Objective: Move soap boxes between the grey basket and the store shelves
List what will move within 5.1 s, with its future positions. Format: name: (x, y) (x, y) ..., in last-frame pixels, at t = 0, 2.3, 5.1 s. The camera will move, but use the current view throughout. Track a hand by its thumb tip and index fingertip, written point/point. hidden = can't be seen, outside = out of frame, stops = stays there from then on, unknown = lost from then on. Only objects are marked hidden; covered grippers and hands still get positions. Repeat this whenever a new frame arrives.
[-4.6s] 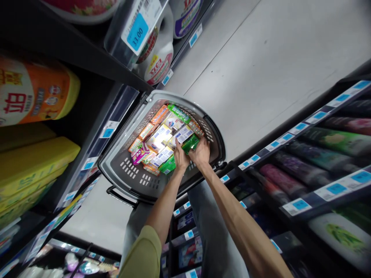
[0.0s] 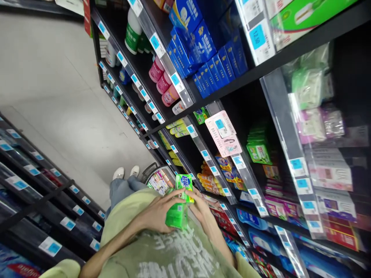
green soap multipack: (184, 186) (202, 117) (202, 117)
green soap multipack: (176, 214) (162, 172) hidden
left hand: (173, 230)/(186, 204) (164, 176)/(158, 166) unknown
right hand: (186, 192)/(186, 184) (202, 151)/(201, 145) unknown

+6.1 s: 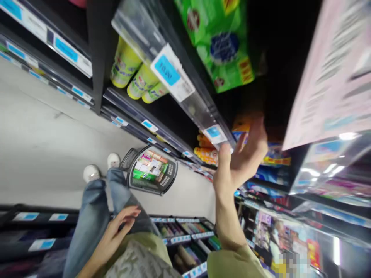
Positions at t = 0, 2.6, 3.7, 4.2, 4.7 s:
green soap multipack: hidden (148, 175) (122, 221) (128, 218) (127, 228)
left hand: (132, 225)/(135, 217) (139, 209)/(139, 209) (117, 218)/(117, 216) (125, 215)/(123, 213) (124, 226)/(119, 223)
right hand: (221, 138)/(249, 119) (145, 175)/(149, 172) (145, 171)/(147, 165) (143, 169)/(143, 161) (143, 171)/(147, 166)

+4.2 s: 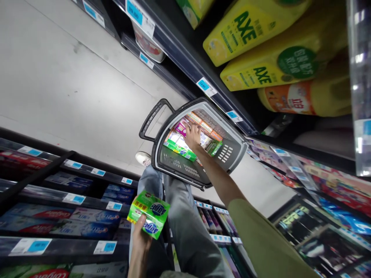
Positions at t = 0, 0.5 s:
green soap multipack: (148, 214) (145, 230)
magenta soap pack: (183, 127) (190, 135)
left hand: (142, 212)/(145, 199) (137, 232)/(138, 212)
right hand: (184, 135)/(184, 122) (183, 138)/(191, 131)

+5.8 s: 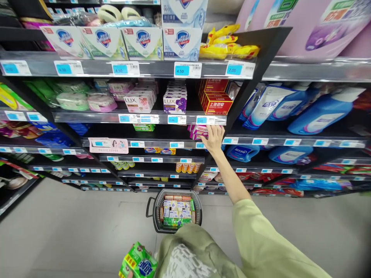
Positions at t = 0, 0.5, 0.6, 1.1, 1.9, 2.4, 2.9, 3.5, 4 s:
green soap multipack: hidden hidden (161, 208) (198, 144) (199, 146) (186, 161) (152, 178) (100, 196) (86, 199)
right hand: (200, 134)/(204, 126) (200, 132)/(204, 126) (201, 131)/(206, 126) (208, 128)/(209, 126) (206, 139)/(208, 128) (203, 154)/(198, 152) (159, 176)/(157, 169) (96, 200)/(110, 184) (92, 185)/(94, 185)

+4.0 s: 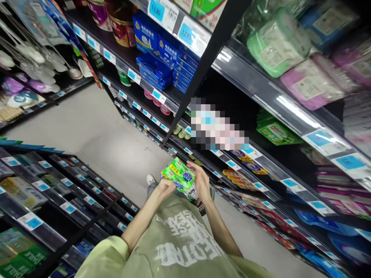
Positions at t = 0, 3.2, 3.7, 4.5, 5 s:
green soap multipack: (179, 175) (212, 124) hidden hidden hidden
left hand: (179, 181)/(186, 176) (212, 132)/(217, 123) (208, 128)/(212, 122) (198, 172)/(201, 168) (188, 200)/(187, 197)

